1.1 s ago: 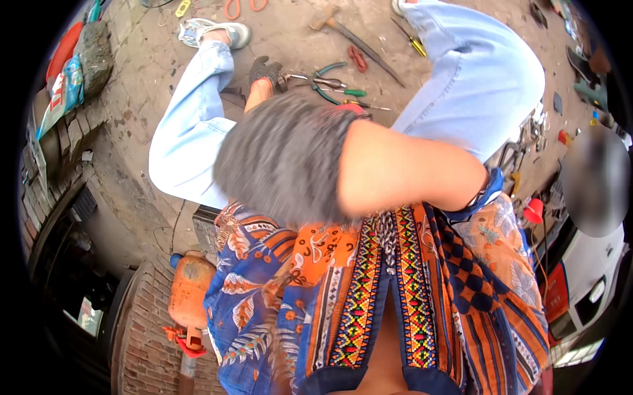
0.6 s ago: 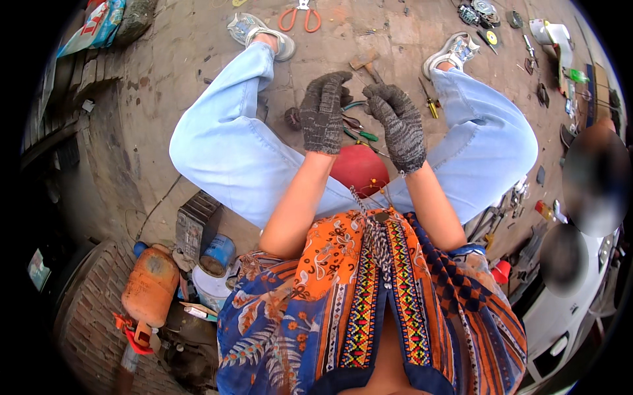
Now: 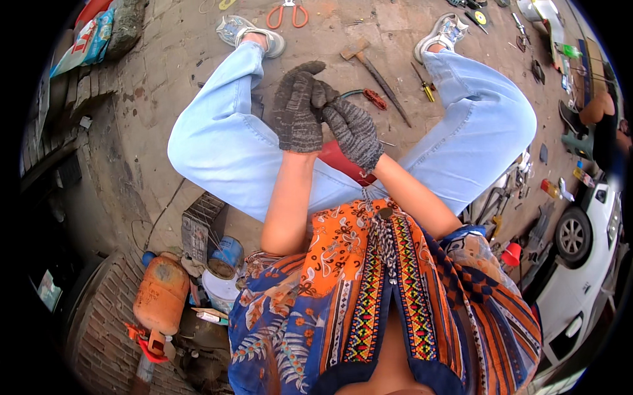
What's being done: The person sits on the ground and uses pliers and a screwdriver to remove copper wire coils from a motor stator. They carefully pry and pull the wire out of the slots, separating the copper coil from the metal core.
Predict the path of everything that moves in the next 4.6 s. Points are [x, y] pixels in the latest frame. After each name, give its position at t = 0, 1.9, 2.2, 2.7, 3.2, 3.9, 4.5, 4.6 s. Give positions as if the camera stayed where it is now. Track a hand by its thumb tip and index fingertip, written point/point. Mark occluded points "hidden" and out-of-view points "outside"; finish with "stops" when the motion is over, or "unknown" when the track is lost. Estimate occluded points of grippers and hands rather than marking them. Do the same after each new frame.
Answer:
copper wire bundle: [375, 99] [362, 66] [388, 65] [392, 63] [381, 65] [381, 65] [378, 66] [376, 66]
left hand: [304, 76]/[318, 67] [345, 116]/[338, 70] [364, 116]/[353, 73] [349, 106]/[350, 91] [366, 109]/[368, 99] [372, 105]/[375, 103] [359, 93]/[368, 94] [361, 92]/[367, 89]
right hand: [328, 115]/[322, 102] [341, 99]/[356, 69] [360, 93]/[375, 68] [367, 90]/[382, 66] [378, 85]/[393, 58] [393, 75]/[399, 54] [389, 75]/[397, 56] [386, 76]/[396, 56]

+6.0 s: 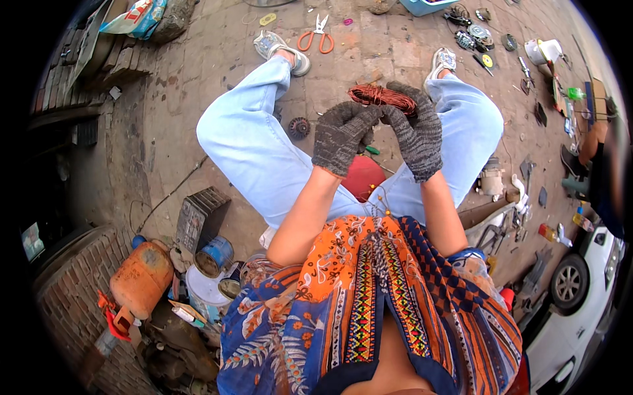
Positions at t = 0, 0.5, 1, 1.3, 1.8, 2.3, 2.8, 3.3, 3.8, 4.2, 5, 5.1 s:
copper wire bundle: [382, 98] [383, 97] [383, 95] [384, 99] [385, 91] [386, 92] [380, 94] [402, 112] [380, 127] [386, 106] stops
left hand: [375, 113]/[375, 119] [377, 111]/[376, 117] [374, 119]/[371, 116] [376, 120]/[371, 120] [382, 115]/[380, 114] [378, 113]/[380, 114] [376, 113]/[369, 89] [368, 119]/[375, 113] [381, 100]/[376, 99] [386, 136]/[386, 127] [373, 144]/[378, 136] [372, 142]/[375, 135]
right hand: [388, 110]/[394, 91] [389, 107]/[395, 88] [389, 113]/[403, 89] [392, 116]/[404, 90] [398, 97]/[402, 87] [408, 94]/[399, 90] [398, 98]/[388, 99] [414, 114]/[401, 106] [386, 127]/[392, 127] [401, 105]/[396, 112] [395, 121]/[400, 104] [391, 128]/[401, 103]

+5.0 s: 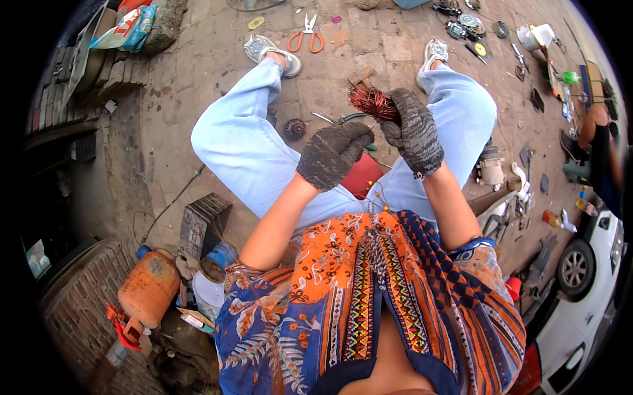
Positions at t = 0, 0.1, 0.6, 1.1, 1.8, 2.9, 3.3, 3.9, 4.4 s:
copper wire bundle: [374, 103] [376, 104] [368, 125] [378, 97] [377, 101] [398, 123] [394, 88] [383, 101] [384, 102]
left hand: [363, 142]/[368, 133] [362, 140]/[365, 132] [356, 107]/[353, 101] [381, 135]/[375, 126] [381, 124]/[381, 116] [358, 117]/[361, 112] [393, 136]/[395, 127] [385, 126]/[385, 118] [357, 126]/[357, 102]
right hand: [385, 117]/[389, 99] [383, 124]/[390, 98] [390, 119]/[384, 101] [389, 102]/[398, 80] [395, 103]/[394, 82] [405, 124]/[397, 93] [403, 95]/[404, 73] [400, 98]/[403, 84] [388, 119]/[394, 85]

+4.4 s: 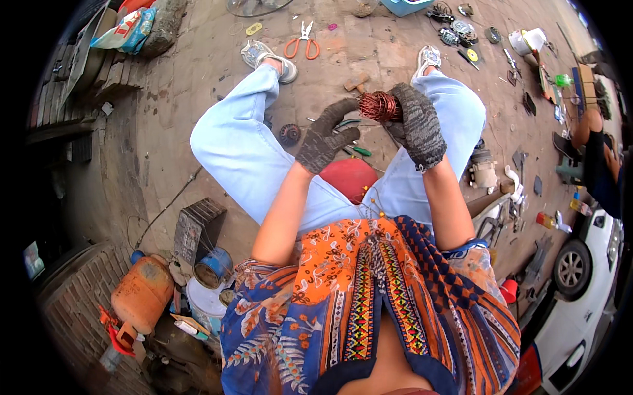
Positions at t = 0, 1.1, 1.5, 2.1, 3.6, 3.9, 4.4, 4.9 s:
copper wire bundle: [381, 107] [353, 95] [344, 118] [327, 95] [345, 100] [343, 104] [339, 114] [433, 62]
left hand: [353, 130]/[354, 107] [338, 110]/[342, 74] [333, 126]/[348, 101] [320, 104]/[317, 88] [339, 109]/[338, 86] [339, 114]/[329, 82] [330, 102]/[339, 86] [358, 151]/[360, 148]
right hand: [384, 123]/[390, 90] [356, 118]/[344, 108] [363, 96]/[353, 89] [345, 106]/[348, 98] [366, 105]/[358, 80] [362, 114]/[361, 92] [359, 124]/[348, 128] [454, 77]/[419, 70]

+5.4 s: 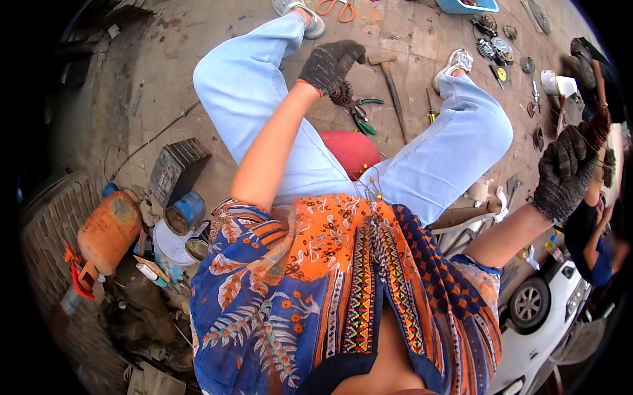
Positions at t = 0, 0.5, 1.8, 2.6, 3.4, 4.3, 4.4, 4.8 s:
copper wire bundle: [596, 128] [608, 108] [576, 111] [441, 65] [443, 67] [449, 83] [446, 90] [420, 113]
left hand: [356, 55]/[360, 57] [369, 63]/[371, 66] [359, 70]/[359, 66] [371, 89]/[375, 87] [412, 104]/[419, 99] [392, 127]/[407, 122] [394, 132]/[408, 130] [399, 101]/[410, 98]
right hand: [593, 146]/[584, 127] [604, 144]/[589, 107] [578, 126]/[571, 115] [459, 73]/[439, 72] [451, 89]/[448, 86] [477, 91]/[459, 92] [470, 95]/[451, 101] [435, 108]/[436, 111]

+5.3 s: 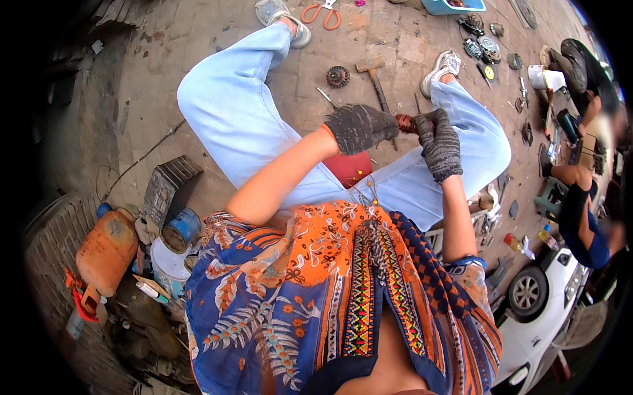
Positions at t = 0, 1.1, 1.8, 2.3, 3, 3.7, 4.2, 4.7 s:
copper wire bundle: [405, 123] [406, 81] [400, 93] [397, 90] [400, 112] [426, 106] [414, 109] [407, 107]
left hand: [384, 135]/[390, 129] [387, 98]/[389, 85] [380, 102]/[384, 97] [379, 99]/[383, 91] [386, 117]/[391, 105] [382, 111]/[381, 104] [380, 112]/[381, 109] [380, 113]/[381, 110]
right hand: [421, 119]/[425, 119] [422, 83]/[415, 89] [416, 103]/[400, 104] [413, 100]/[395, 97] [378, 113]/[390, 110] [407, 107]/[410, 109] [400, 111]/[397, 114] [390, 112]/[388, 115]

